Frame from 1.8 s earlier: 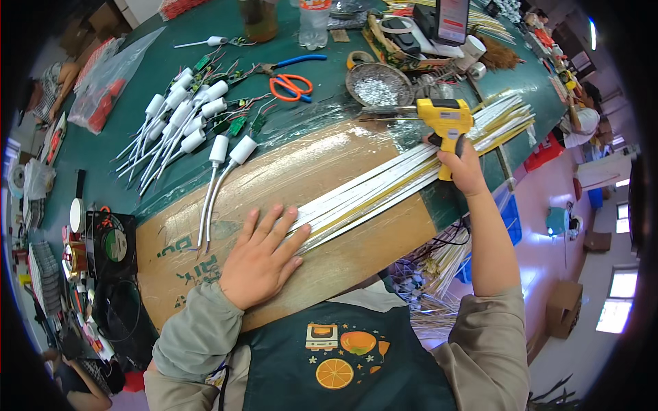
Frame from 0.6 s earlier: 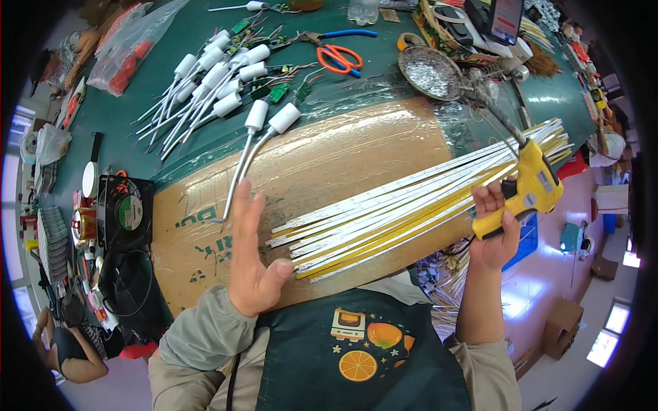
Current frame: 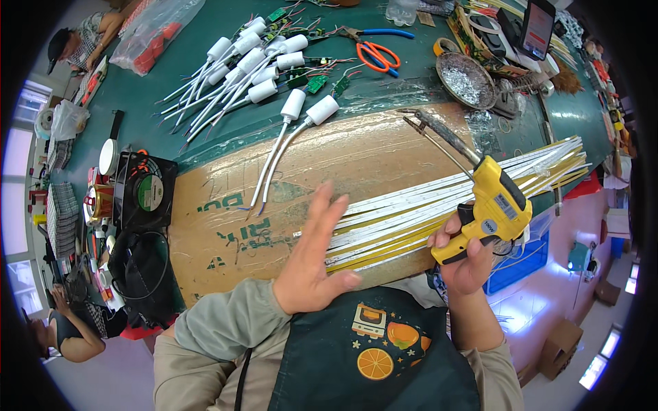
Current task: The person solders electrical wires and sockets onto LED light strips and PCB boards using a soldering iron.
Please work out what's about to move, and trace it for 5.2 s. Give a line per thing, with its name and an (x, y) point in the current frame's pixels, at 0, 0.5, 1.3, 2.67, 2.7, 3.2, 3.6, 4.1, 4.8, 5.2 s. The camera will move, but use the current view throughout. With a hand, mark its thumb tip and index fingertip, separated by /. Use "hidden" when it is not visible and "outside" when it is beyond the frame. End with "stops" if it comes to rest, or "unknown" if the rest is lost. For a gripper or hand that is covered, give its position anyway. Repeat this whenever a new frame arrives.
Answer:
yellow soldering gun: (489, 188) (467, 204) (459, 207) (460, 210) stops
bundle of white and yellow LED strips: (452, 208) (445, 211) (435, 216) stops
white socket with cable and green circuit board: (322, 110) (322, 110) (268, 120) stops
white socket with cable and green circuit board: (294, 104) (294, 104) (254, 109) stops
white LED strip with yellow back: hidden hidden hidden (436, 188) (436, 188) (436, 177) stops
white LED strip: hidden hidden hidden hidden hidden hidden hidden (430, 193) (437, 179) (439, 176)
left hand: (360, 275)/(342, 198) (332, 278)/(323, 204) (219, 134)/(228, 126) (324, 226)/(322, 214) (324, 226)/(322, 214) (317, 214)/(315, 205) (316, 205)/(316, 198) (310, 216)/(331, 196) (307, 221)/(323, 204) (311, 209)/(312, 191)
right hand: (478, 241)/(467, 202) (450, 258)/(439, 231) (436, 263)/(431, 237) (442, 259)/(430, 247) stops

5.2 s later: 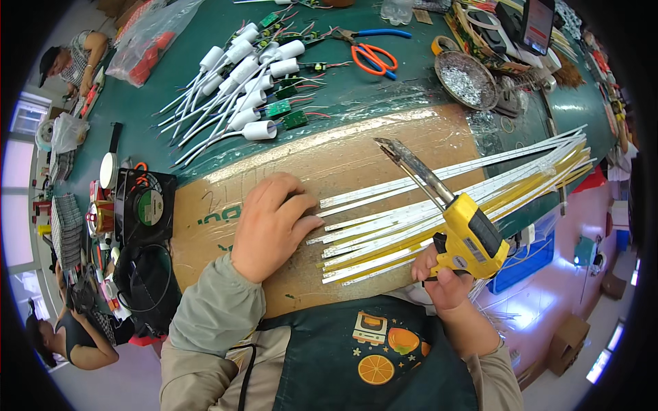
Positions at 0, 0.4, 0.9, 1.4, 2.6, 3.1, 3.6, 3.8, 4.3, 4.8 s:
yellow soldering gun: (464, 220) (462, 220) (461, 219) (462, 221) (417, 255) (414, 251) (415, 247) (414, 250) (420, 252) (414, 251)
white socket with cable and green circuit board: (259, 130) (259, 130) (250, 133) (251, 137) (241, 203) stops
left hand: (310, 220)/(310, 202) (308, 191)/(298, 163) (319, 123)/(319, 104) (314, 134)/(322, 127) (303, 214)/(313, 200) stops
right hand: (444, 272)/(433, 254) (445, 272)/(434, 257) (445, 269)/(434, 255) (444, 272)/(433, 257) (400, 302)/(402, 299) (399, 299)/(399, 271) (400, 295)/(401, 271) (401, 298)/(399, 265) (408, 306)/(400, 263) (400, 300)/(397, 267)

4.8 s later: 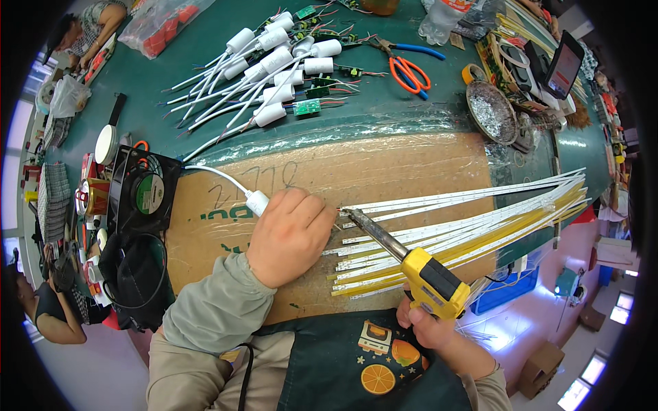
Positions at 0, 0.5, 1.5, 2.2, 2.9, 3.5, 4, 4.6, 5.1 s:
yellow soldering gun: (422, 269) (420, 267) (478, 237) (422, 268) (431, 267) stops
right hand: (404, 316)/(402, 283) (408, 309)/(402, 282) (460, 284)/(456, 245) (407, 311)/(405, 288) (417, 313)/(409, 276) (419, 313)/(414, 277) (417, 313)/(414, 277) stops

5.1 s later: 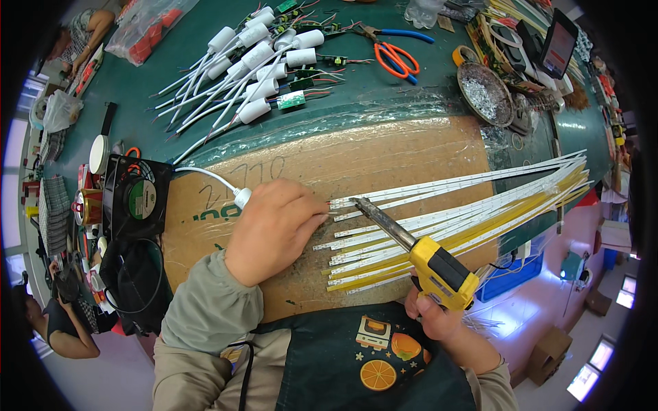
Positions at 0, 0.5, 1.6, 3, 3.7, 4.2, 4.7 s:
yellow soldering gun: (430, 259) (429, 259) (421, 261) (458, 237) stops
white socket with cable and green circuit board: (244, 198) (244, 197) hidden (245, 196) hidden hidden (250, 144)
white socket with cable and green circuit board: (254, 110) (254, 110) (254, 110) (254, 110) hidden hidden (238, 195)
right hand: (413, 302)/(411, 268) (413, 302)/(412, 268) (404, 306)/(405, 276) (441, 288)/(434, 243) stops

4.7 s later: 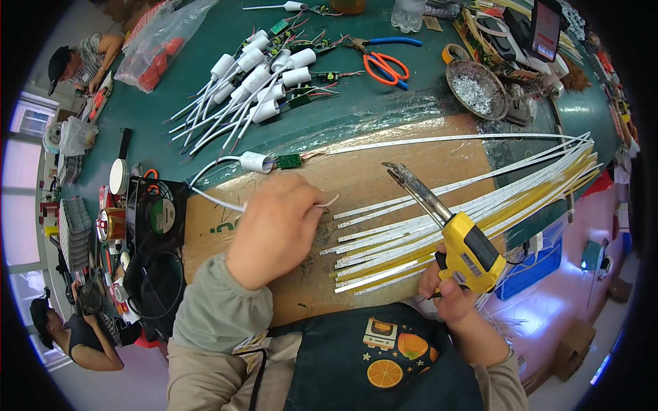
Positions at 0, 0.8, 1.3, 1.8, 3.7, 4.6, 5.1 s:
yellow soldering gun: (462, 237) (434, 268) (422, 267) (422, 270) (431, 276) stops
white socket with cable and green circuit board: (247, 209) (253, 222) (254, 222) hidden (253, 222) stops
left hand: (314, 202)/(313, 195) (323, 218)/(317, 216) (324, 219)/(318, 218) unknown
right hand: (443, 286)/(437, 243) (419, 318)/(415, 278) (406, 314)/(407, 286) (407, 313)/(406, 293) (413, 318)/(414, 311) (413, 317)/(417, 305) (416, 310)/(424, 318)

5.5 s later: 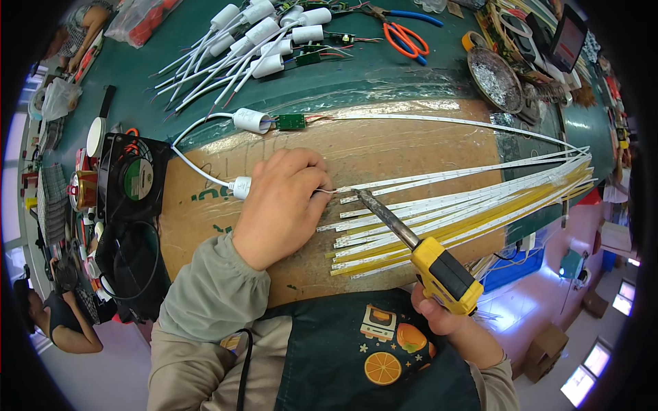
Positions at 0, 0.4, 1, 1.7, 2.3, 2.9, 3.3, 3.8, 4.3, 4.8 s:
right hand: (409, 305)/(414, 293) (406, 304)/(408, 293) (406, 306)/(409, 281) (419, 307)/(418, 266) (422, 298)/(420, 303) (418, 301)/(417, 285) (416, 302)/(417, 266) (413, 304)/(417, 266) (409, 309)/(411, 273) (409, 305)/(413, 272)

